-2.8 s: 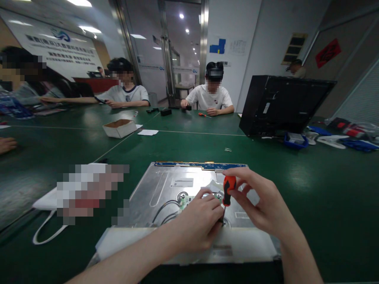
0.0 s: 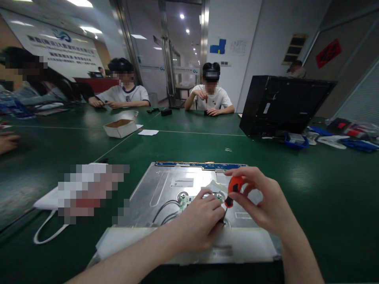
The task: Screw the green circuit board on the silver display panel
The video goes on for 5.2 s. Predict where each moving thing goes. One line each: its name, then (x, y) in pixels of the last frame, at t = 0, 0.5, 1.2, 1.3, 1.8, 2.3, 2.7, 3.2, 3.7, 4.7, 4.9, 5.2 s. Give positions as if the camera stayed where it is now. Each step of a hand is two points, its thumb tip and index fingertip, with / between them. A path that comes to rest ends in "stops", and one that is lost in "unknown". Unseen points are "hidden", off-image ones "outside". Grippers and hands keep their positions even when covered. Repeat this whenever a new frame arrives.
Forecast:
right hand: (232, 193)/(230, 179) (230, 194)/(237, 180) (232, 191)/(232, 179) (234, 191)/(232, 177) (237, 194)/(231, 182) (233, 194)/(230, 182) (235, 187)/(232, 178) (231, 188)/(233, 178) (230, 193)/(231, 182) stops

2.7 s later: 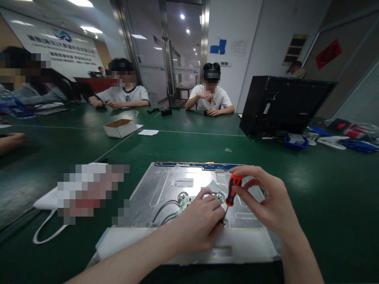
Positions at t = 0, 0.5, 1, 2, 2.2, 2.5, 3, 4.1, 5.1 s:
left hand: (219, 225)/(221, 226) (220, 225)/(221, 226) (220, 225)/(221, 225) (220, 225)/(221, 225) (220, 225)/(221, 225) (221, 225)/(222, 224) (223, 222)/(222, 223) (224, 223)/(223, 220) (223, 222)/(224, 217)
right hand: (235, 187)/(232, 178) (231, 188)/(234, 178) (231, 193)/(231, 182) (236, 192)/(229, 182) (234, 194)/(230, 183) (229, 196)/(230, 182) (234, 199)/(223, 179) (230, 197)/(221, 183) (232, 199)/(223, 183)

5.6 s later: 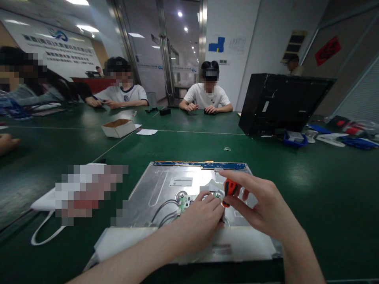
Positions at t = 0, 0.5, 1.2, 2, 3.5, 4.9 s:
orange and black screwdriver: (228, 196) (228, 196) (228, 196) (248, 189) (262, 192) hidden
silver display panel: (192, 209) (192, 209) (192, 209) (192, 209) (236, 205) (286, 193)
left hand: (221, 222)/(221, 219) (220, 224)/(219, 224) (220, 223)/(221, 220) (217, 218)/(218, 204) (182, 236)/(185, 204) (265, 221)/(245, 192)
right hand: (227, 197)/(217, 177) (226, 195)/(220, 174) (227, 196)/(221, 178) (249, 187)/(244, 165) (254, 188)/(256, 194) unknown

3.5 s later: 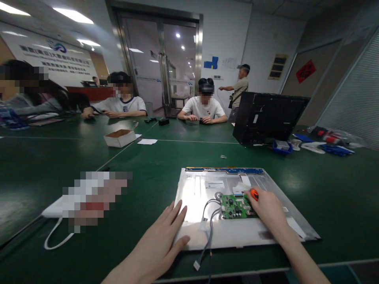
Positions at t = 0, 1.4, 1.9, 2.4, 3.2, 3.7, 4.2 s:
orange and black screwdriver: (255, 195) hidden hidden (293, 182) (302, 186) (315, 196) hidden
silver display panel: (232, 205) (273, 193) (274, 192) (286, 190) (291, 188) stops
left hand: (185, 236)/(187, 208) (257, 219)/(240, 195) (261, 216)/(243, 194) (278, 227)/(260, 195) (281, 224)/(262, 189) stops

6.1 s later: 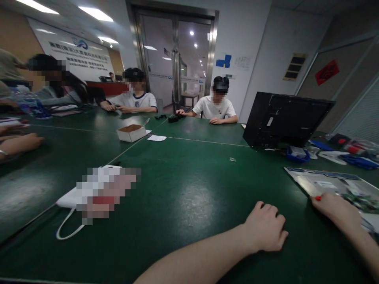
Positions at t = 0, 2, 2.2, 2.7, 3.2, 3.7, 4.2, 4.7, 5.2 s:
orange and black screwdriver: (319, 199) hidden (280, 237) (262, 242) (251, 209) (239, 198) (240, 199) (219, 183) (201, 185)
silver display panel: (346, 199) (240, 221) (220, 221) (204, 215) stops
left hand: (291, 236)/(280, 222) (218, 191)/(220, 184) (204, 190)/(208, 183) (187, 184)/(191, 184) (172, 207)/(175, 208) (171, 217)/(174, 215) (177, 205)/(178, 210) (179, 184)/(181, 188) (186, 188)/(189, 191)

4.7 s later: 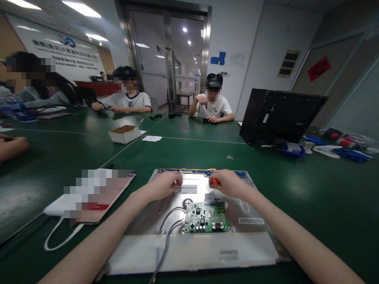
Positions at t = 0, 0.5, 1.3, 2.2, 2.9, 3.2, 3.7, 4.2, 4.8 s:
orange and black screwdriver: (217, 182) (198, 185) (203, 229) (213, 190) (208, 218) (207, 216) (207, 218) (230, 172) (220, 193)
green circuit board: (205, 217) (205, 217) (195, 219) (202, 194) (196, 217) (196, 217) (196, 218) (206, 218) (206, 218)
left hand: (176, 186)/(178, 189) (183, 188)/(186, 192) (186, 187)/(186, 187) (183, 186)/(185, 187) (185, 186)/(185, 188) (185, 187)/(186, 188) (185, 189)/(186, 189) (185, 190)/(187, 189) (184, 190)/(187, 194)
right hand: (212, 187)/(211, 189) (198, 188)/(194, 190) (205, 232)/(197, 218) (211, 189)/(212, 193) (200, 231)/(207, 217) (199, 234)/(199, 211) (199, 234)/(198, 209) (230, 153)/(220, 152) (217, 172)/(212, 186)

